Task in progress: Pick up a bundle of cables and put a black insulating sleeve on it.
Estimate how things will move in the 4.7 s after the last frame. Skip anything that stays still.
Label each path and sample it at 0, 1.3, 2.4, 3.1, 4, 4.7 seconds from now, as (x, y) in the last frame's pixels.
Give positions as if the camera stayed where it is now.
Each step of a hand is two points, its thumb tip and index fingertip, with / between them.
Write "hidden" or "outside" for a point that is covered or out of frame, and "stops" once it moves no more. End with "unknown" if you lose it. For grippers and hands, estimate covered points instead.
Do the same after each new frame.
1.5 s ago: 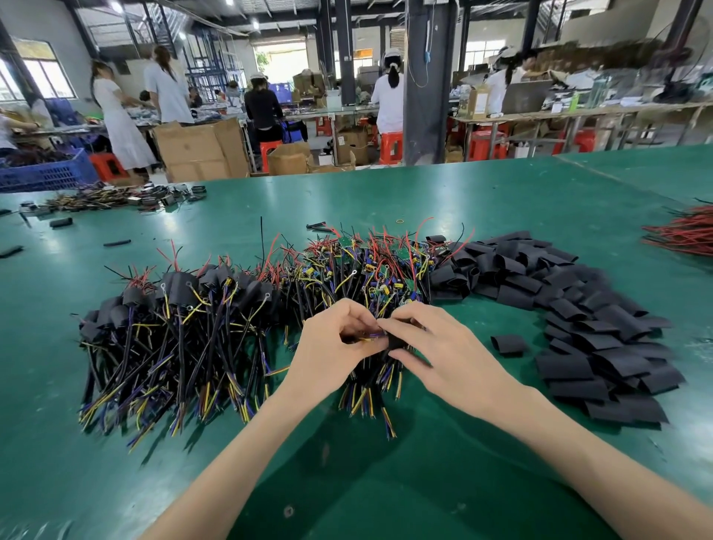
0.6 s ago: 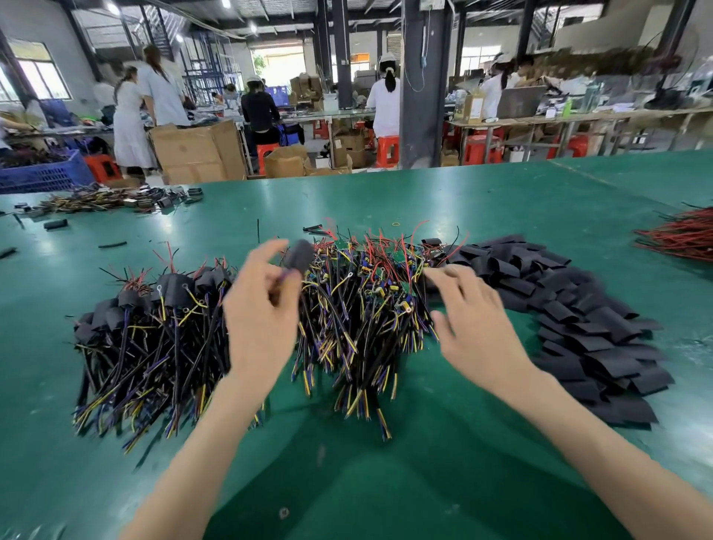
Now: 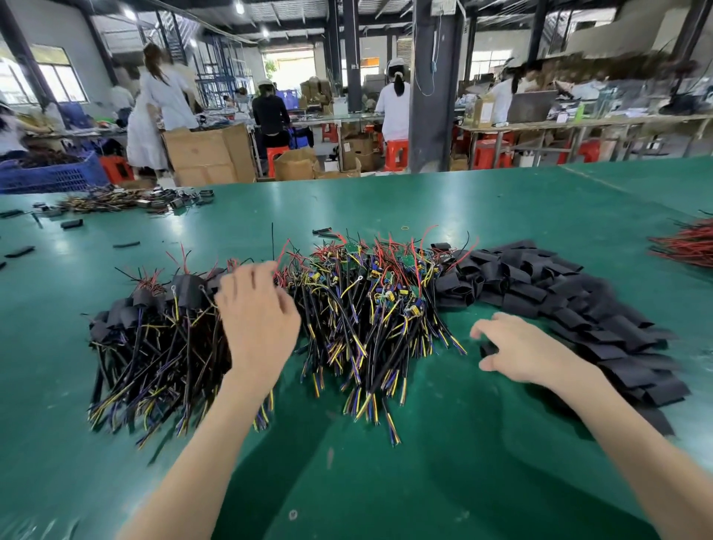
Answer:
black cable bundle with colored wires: hidden (333, 331) (345, 310) (351, 317) (386, 334) (394, 337)
black insulating sleeve: (489, 349) (471, 348) (475, 331) (463, 306) (432, 328) (423, 339)
left hand: (274, 296)/(267, 273) (318, 313)/(316, 289) (358, 306)/(357, 307) (363, 308)/(365, 308) (389, 345)/(407, 292) (392, 345)/(407, 305)
right hand: (481, 361)/(471, 333) (463, 356)/(458, 340) (458, 352)/(461, 335) (445, 327)/(449, 305) (429, 355)/(423, 318) (413, 350)/(404, 323)

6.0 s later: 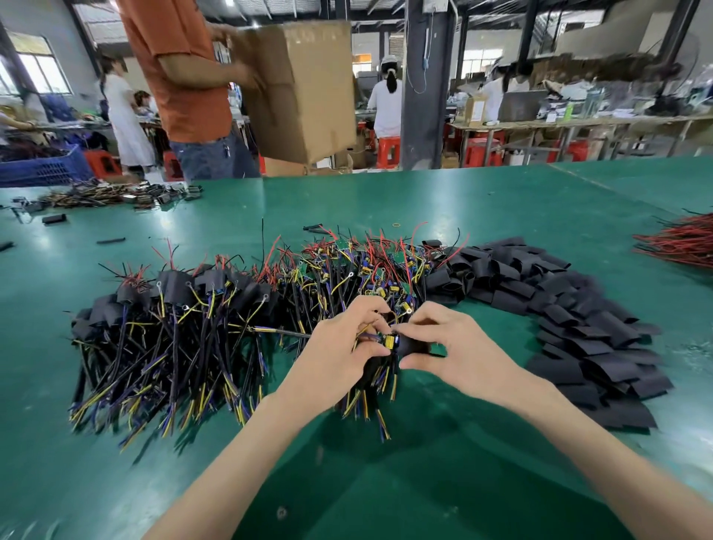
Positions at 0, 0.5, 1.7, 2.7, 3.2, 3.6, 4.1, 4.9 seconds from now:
black insulating sleeve: (410, 346) (412, 333) (397, 333) (397, 336) (395, 343) (395, 345) (394, 334) (398, 343)
left hand: (382, 346)/(392, 312) (386, 341)/(385, 287) (379, 336)/(372, 321) (377, 326)/(363, 326) (408, 353)/(404, 325) (405, 349)/(407, 333) (396, 336)/(402, 327) (407, 344)/(410, 336)
right hand: (398, 361)/(389, 327) (401, 346)/(395, 318) (412, 333)/(404, 324) (410, 342)/(419, 362) (409, 346)/(414, 358) (404, 351)/(414, 359) (404, 340)/(409, 348) (411, 344)/(416, 359)

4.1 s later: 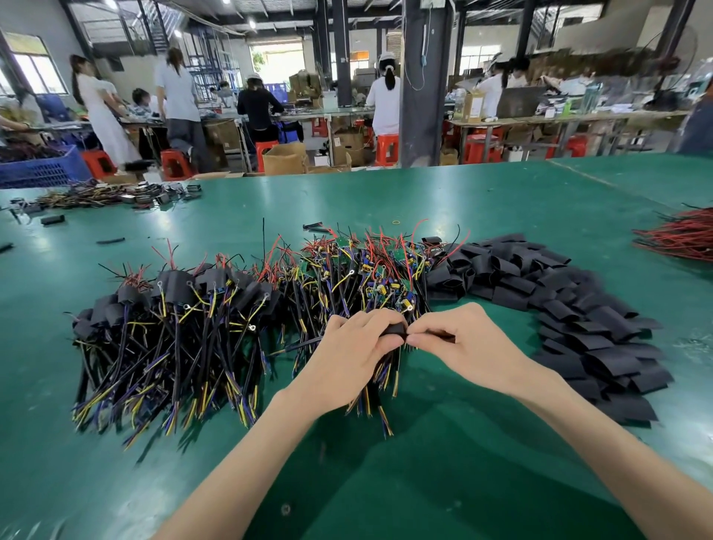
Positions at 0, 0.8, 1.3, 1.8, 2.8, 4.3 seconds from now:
black cable bundle with colored wires: (385, 333) (391, 341) (394, 329) (394, 333) (400, 354) (392, 343)
black insulating sleeve: (396, 330) (400, 339) (412, 323) (412, 330) (415, 357) (409, 343)
left hand: (398, 332)/(404, 323) (409, 339)/(411, 332) (384, 333)/(388, 336) (387, 332)/(391, 343) (397, 343)/(399, 355) (392, 337)/(395, 348)
right hand: (406, 336)/(411, 344) (413, 340)/(418, 354) (428, 318)/(433, 334) (401, 335)/(401, 327) (410, 341)/(414, 347) (412, 343)/(412, 338)

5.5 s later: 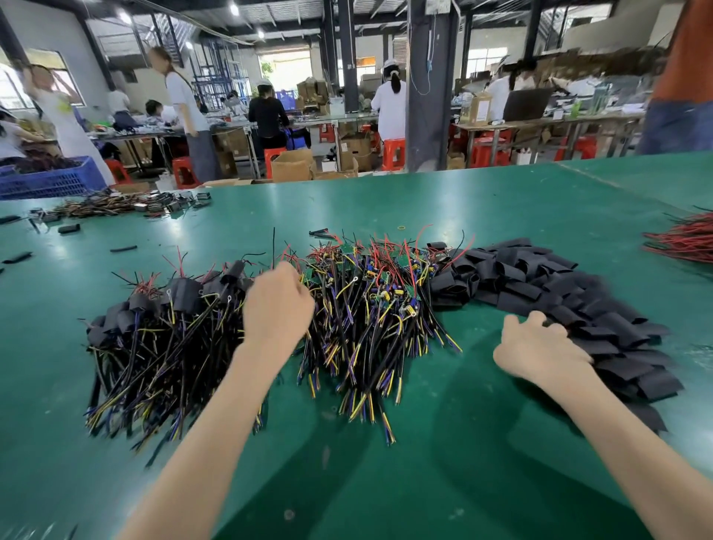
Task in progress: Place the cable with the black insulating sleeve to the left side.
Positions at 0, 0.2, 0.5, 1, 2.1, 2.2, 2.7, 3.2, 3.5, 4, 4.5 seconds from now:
black cable bundle with colored wires: hidden hidden hidden (296, 280) (312, 299) (315, 283) (347, 264) (338, 257) (332, 190) (371, 302) (363, 315)
black insulating sleeve: hidden hidden hidden (493, 330) (474, 308) (472, 310) (463, 317) (463, 311) (463, 305) (465, 306) (461, 310)
left hand: (289, 280)/(289, 277) (306, 295)/(299, 299) (301, 283)/(306, 286) (300, 268)/(308, 257) (324, 294)/(314, 298) (328, 273)/(309, 286) (352, 268)/(352, 263) (355, 250)/(350, 259) (337, 180)/(346, 197) (376, 295)/(386, 295) (377, 306)/(387, 316)
right hand: (513, 344)/(519, 325) (491, 345)/(493, 324) (496, 322)/(487, 291) (504, 340)/(505, 330) (470, 315)/(480, 321) (468, 316)/(477, 319) (459, 321)/(468, 329) (455, 315)/(459, 307) (452, 312)/(459, 293) (455, 321)/(456, 294) (457, 325)/(453, 297)

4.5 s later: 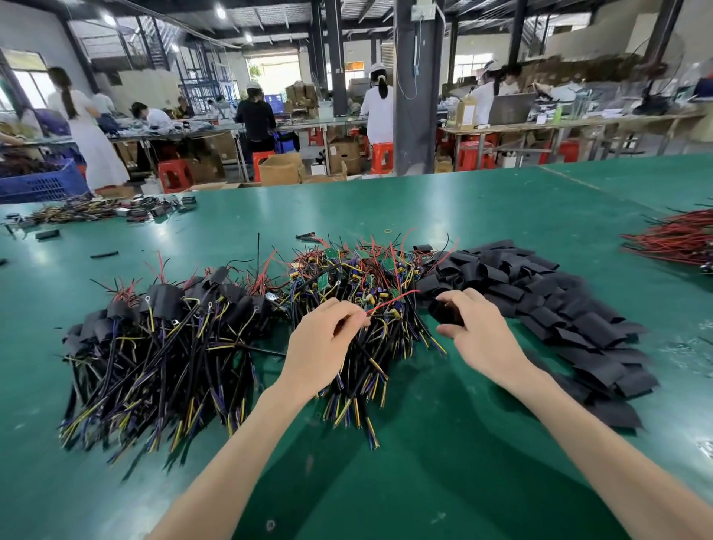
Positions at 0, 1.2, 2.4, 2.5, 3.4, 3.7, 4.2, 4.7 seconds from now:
black cable bundle with colored wires: (348, 320) (345, 314) (364, 327) (365, 324) (380, 343) (381, 343) (381, 347) (383, 351)
black insulating sleeve: (444, 313) (433, 316) (404, 327) (404, 326) (403, 339) (403, 339) (406, 347) (410, 351)
left hand: (361, 310)/(371, 320) (354, 307)/(369, 315) (346, 335)/(366, 294) (355, 329)/(364, 311) (376, 344)/(378, 334) (375, 342)/(374, 334) (376, 347)/(379, 338) (376, 350)/(382, 343)
right hand: (442, 327)/(437, 299) (428, 334)/(424, 304) (414, 345)/(397, 314) (412, 343)/(395, 310) (406, 348)/(386, 319) (406, 349)/(383, 320) (402, 359)/(384, 330) (404, 365)/(385, 336)

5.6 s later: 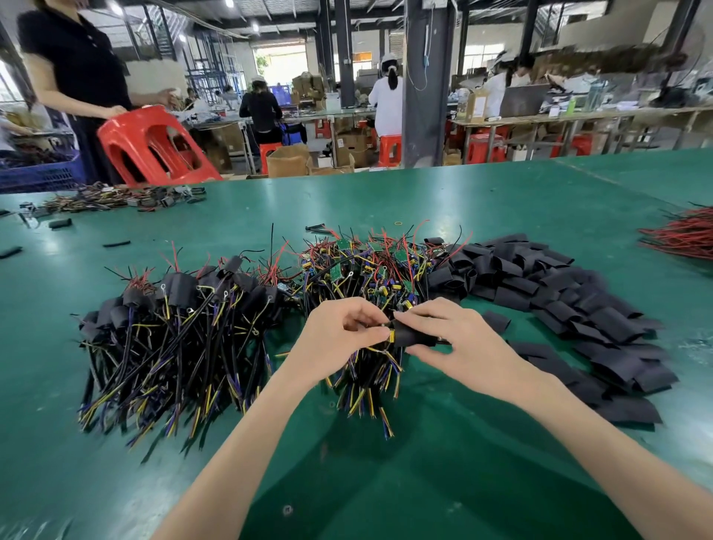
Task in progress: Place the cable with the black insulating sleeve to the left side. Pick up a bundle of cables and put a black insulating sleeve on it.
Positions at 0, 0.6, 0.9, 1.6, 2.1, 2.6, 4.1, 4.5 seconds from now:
black cable bundle with colored wires: (389, 333) (384, 326) (260, 244) hidden hidden hidden hidden hidden
black insulating sleeve: (412, 333) (407, 328) (268, 216) (243, 279) hidden hidden hidden hidden
black cable bundle with colored wires: hidden hidden hidden hidden hidden (302, 253) (303, 223) (311, 295)
black insulating sleeve: (496, 322) (496, 322) (496, 322) (496, 322) (496, 322) (496, 322) (480, 321) (458, 299)
left hand: (387, 333)/(387, 323) (389, 330)/(392, 324) (264, 235)/(252, 217) (274, 319)/(258, 289) (281, 285)/(280, 259) (292, 249)/(300, 250) (332, 215)/(335, 218) (325, 297)/(330, 300)
right hand: (409, 348)/(393, 314) (406, 343)/(392, 309) (409, 333)/(401, 284) (399, 353)/(384, 325) (404, 346)/(390, 321) (425, 325)/(412, 308) (478, 324)/(489, 313) (473, 327)/(448, 288)

